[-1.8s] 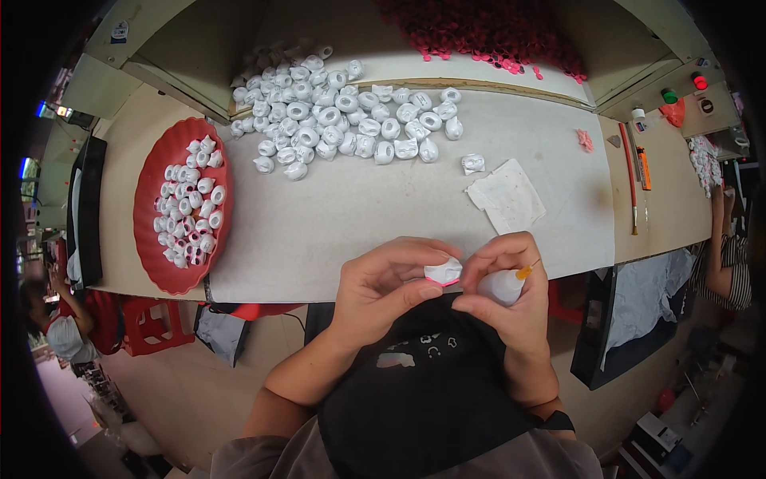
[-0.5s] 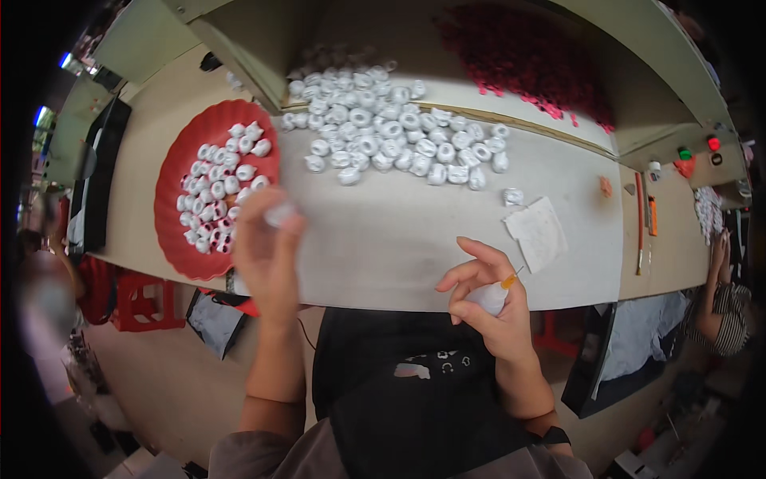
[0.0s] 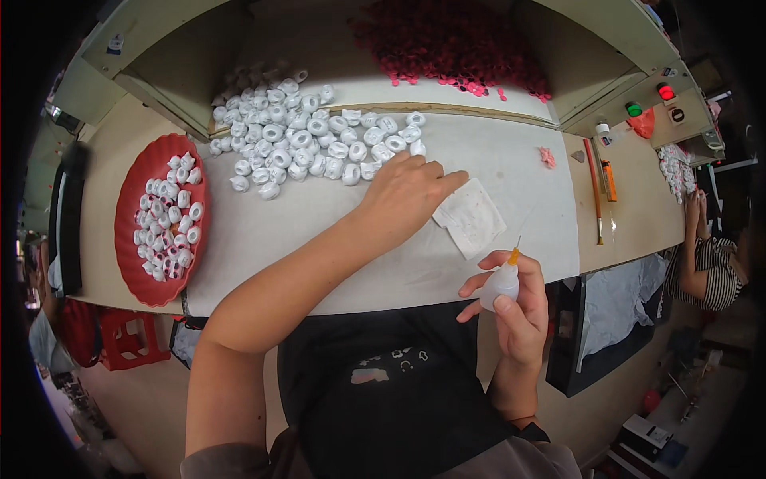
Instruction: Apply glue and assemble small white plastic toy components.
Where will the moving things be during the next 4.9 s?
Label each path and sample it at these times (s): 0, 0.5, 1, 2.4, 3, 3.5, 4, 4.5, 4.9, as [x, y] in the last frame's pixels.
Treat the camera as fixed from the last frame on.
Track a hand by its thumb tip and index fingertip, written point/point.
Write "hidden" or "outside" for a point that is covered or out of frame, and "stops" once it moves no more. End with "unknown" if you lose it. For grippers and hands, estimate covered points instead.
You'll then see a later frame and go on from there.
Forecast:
glue bottle with orange needle tip: [502, 285] [507, 284] [462, 340] [477, 295] [441, 77] [458, 224] [457, 270] [446, 287] [425, 285]
white plastic toy head: [414, 211] [377, 250] [368, 270] [340, 251] [304, 231] [396, 248] [402, 262] [396, 279] [384, 290]
pink toy sunglasses: hidden hidden hidden hidden hidden hidden [400, 275] [398, 290] [383, 302]
left hand: [430, 197]/[453, 174] [387, 276]/[387, 248] [374, 293]/[364, 249] [349, 274]/[339, 230] [317, 251]/[296, 208] [401, 271]/[397, 226] [401, 277]/[400, 247] [390, 298]/[393, 266] [379, 307]/[382, 282]
right hand: [497, 301]/[495, 256] [492, 306]/[524, 271] [418, 364]/[478, 336] [439, 312]/[487, 273] [430, 84]/[432, 75] [418, 233]/[421, 230] [420, 278]/[428, 275] [409, 298]/[418, 273] [391, 312]/[389, 283]

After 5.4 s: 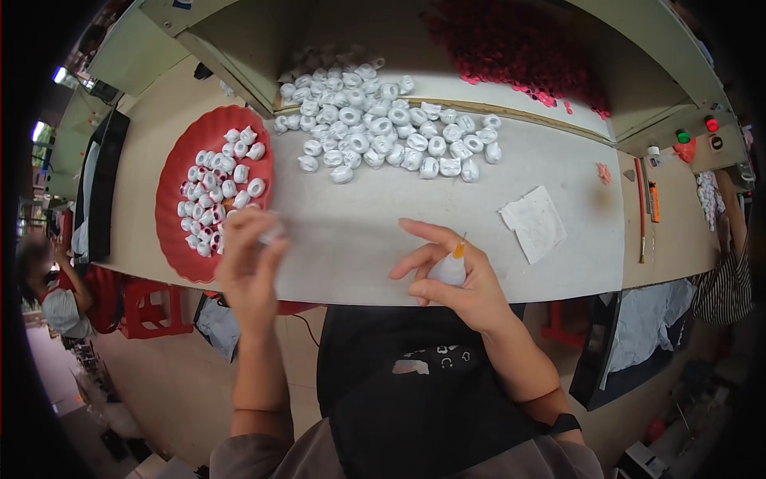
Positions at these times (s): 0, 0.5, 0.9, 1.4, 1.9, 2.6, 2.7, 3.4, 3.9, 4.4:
glue bottle with orange needle tip: [449, 271] [543, 276] [580, 300] [549, 330] [543, 333] [558, 299] [567, 266] [510, 79] [518, 216] [536, 271]
white plastic toy head: [450, 168] [459, 207] [467, 250] [464, 263] [464, 262] [448, 254] [436, 244] [407, 219] [458, 239] [456, 252]
pink toy sunglasses: hidden hidden hidden hidden hidden hidden hidden hidden [474, 208] [484, 265]
left hand: [282, 244]/[273, 223] [440, 180]/[457, 163] [472, 270]/[474, 235] [467, 287]/[460, 231] [465, 281]/[460, 231] [447, 272]/[451, 229] [436, 266]/[433, 224] [412, 239]/[400, 201] [458, 257]/[454, 219] [456, 269]/[456, 235]
right hand: [415, 290]/[405, 243] [540, 285]/[548, 245] [566, 319]/[600, 290] [510, 350]/[570, 324] [504, 349]/[562, 325] [519, 314]/[569, 287] [538, 272]/[576, 244] [494, 85]/[499, 81] [489, 214]/[478, 180] [493, 268]/[499, 262]

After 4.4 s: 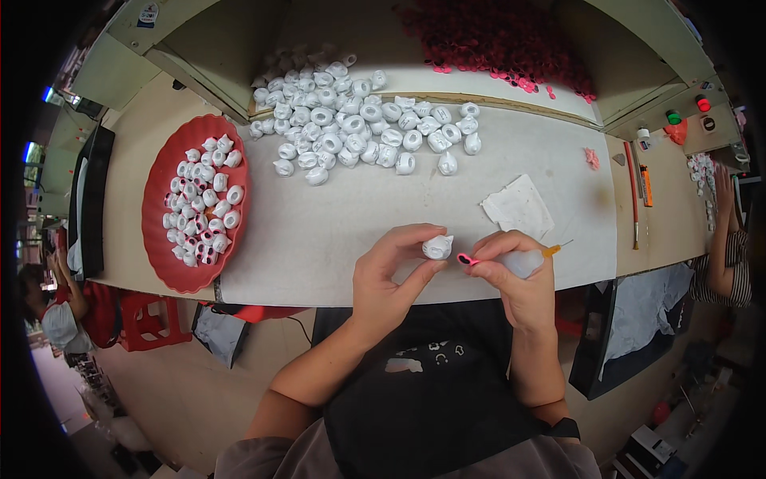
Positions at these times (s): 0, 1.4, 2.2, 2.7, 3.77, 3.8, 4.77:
glue bottle with orange needle tip: [522, 262] [490, 278] [447, 288] [531, 272] [540, 316] [538, 318] [519, 324]
white plastic toy head: [438, 247] [444, 279] [404, 287] hidden hidden hidden hidden
white plastic toy head: [448, 163] [448, 163] [448, 163] [448, 163] [434, 255] [432, 255] [437, 262]
pink toy sunglasses: [467, 259] [441, 289] [404, 298] hidden hidden hidden hidden
left hand: [439, 264]/[436, 229] [435, 295]/[440, 267] [397, 313]/[400, 285] [238, 211]/[231, 187] [436, 277]/[427, 235] [436, 277]/[427, 235] [436, 279]/[441, 241]
right hand: [477, 261]/[482, 255] [450, 301]/[449, 270] [412, 306]/[418, 268] [502, 282]/[521, 226] [507, 342]/[560, 305] [501, 343]/[556, 309] [478, 341]/[534, 312]

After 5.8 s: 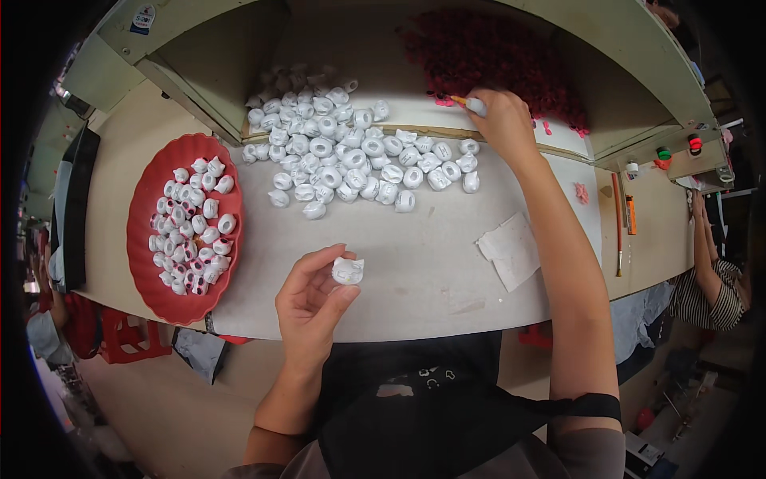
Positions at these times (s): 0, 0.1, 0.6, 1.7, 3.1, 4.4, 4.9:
glue bottle with orange needle tip: [475, 107] [482, 130] [525, 205] [475, 321] [510, 302] [514, 375] [508, 371]
white plastic toy head: [348, 271] [344, 268] [397, 263] [431, 321] hidden hidden hidden
white plastic toy head: [405, 201] [405, 201] [405, 201] [405, 201] [403, 201] [425, 303] [431, 306]
pink toy sunglasses: hidden [458, 115] [466, 202] [433, 331] hidden hidden hidden
left hand: [355, 291]/[338, 249] [353, 289]/[335, 247] [403, 284]/[391, 240] [423, 338]/[427, 310] [399, 217]/[405, 188] [429, 327]/[423, 282] [431, 323]/[433, 285]
right hand: [475, 115]/[474, 100] [475, 137]/[471, 117] [485, 210]/[485, 204] [433, 342]/[434, 309] [509, 318]/[506, 277] [474, 389]/[531, 367] [471, 387]/[525, 363]

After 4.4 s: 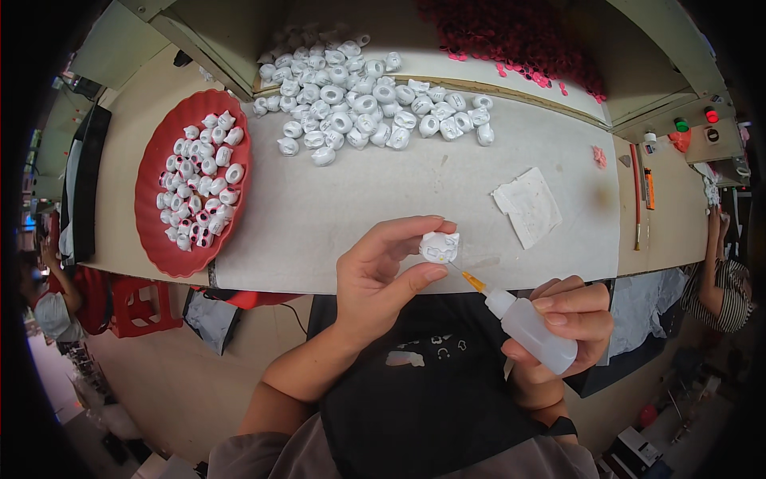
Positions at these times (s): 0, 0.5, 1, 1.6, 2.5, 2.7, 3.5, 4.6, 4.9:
glue bottle with orange needle tip: [533, 332] [527, 326] [558, 125] [565, 129] [509, 264] [501, 266] [469, 252] [570, 318] [539, 337]
white plastic toy head: [438, 247] [444, 252] [355, 197] [401, 203] [448, 250] [463, 265] [206, 181] hidden hidden
white plastic toy head: [485, 134] [485, 134] [485, 134] [485, 134] [485, 134] [485, 134] [485, 134] [447, 255] [440, 256]
pink toy sunglasses: hidden hidden hidden [518, 111] [443, 264] [454, 276] hidden hidden hidden
left hand: [441, 274]/[436, 223] [444, 273]/[447, 229] [361, 224]/[348, 176] [409, 228]/[398, 182] [436, 271]/[440, 238] [442, 278]/[448, 249] [233, 195]/[218, 168] [448, 275]/[440, 229] [440, 281]/[434, 229]
right hand: [488, 347]/[552, 321] [485, 344]/[545, 316] [534, 129]/[542, 109] [528, 129]/[532, 120] [460, 278]/[478, 250] [450, 287]/[459, 249] [439, 279]/[445, 200] [536, 340]/[589, 301] [490, 358]/[559, 332]

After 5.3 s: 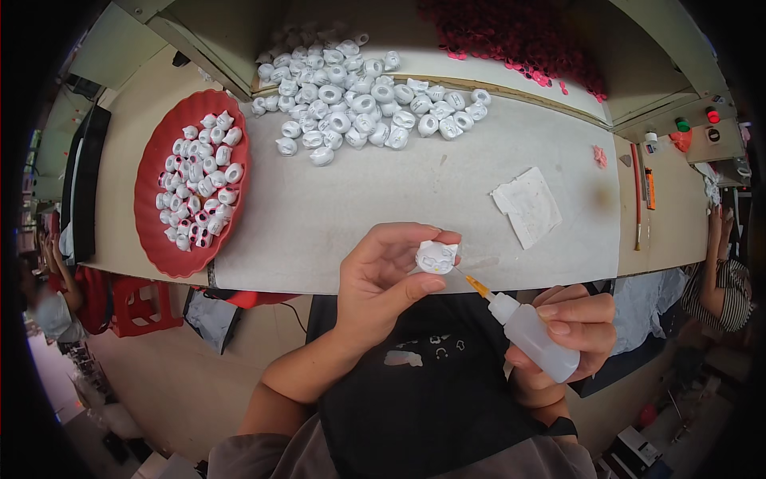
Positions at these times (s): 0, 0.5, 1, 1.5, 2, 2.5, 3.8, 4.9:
glue bottle with orange needle tip: [535, 338] [525, 337] [549, 180] [492, 60] [503, 222] [483, 264] [495, 255] [579, 285]
white plastic toy head: [436, 256] [444, 262] [372, 212] [365, 193] [424, 220] [422, 245] hidden hidden
white plastic toy head: [481, 97] [481, 97] [481, 97] [481, 97] [481, 97] [481, 97] [481, 97] [437, 239]
pink toy sunglasses: hidden hidden hidden [457, 58] [433, 237] [426, 259] hidden hidden
left hand: [440, 284]/[434, 234] [446, 284]/[445, 242] [379, 236]/[367, 189] [373, 215]/[357, 173] [423, 238]/[424, 206] [417, 273]/[415, 233] [221, 207]/[205, 181] [428, 257]/[429, 206]
right hand: [488, 356]/[553, 333] [482, 360]/[542, 331] [526, 186]/[546, 159] [470, 66]/[471, 59] [457, 238]/[459, 231] [438, 274]/[452, 233] [455, 269]/[456, 213] [565, 306]/[596, 269]

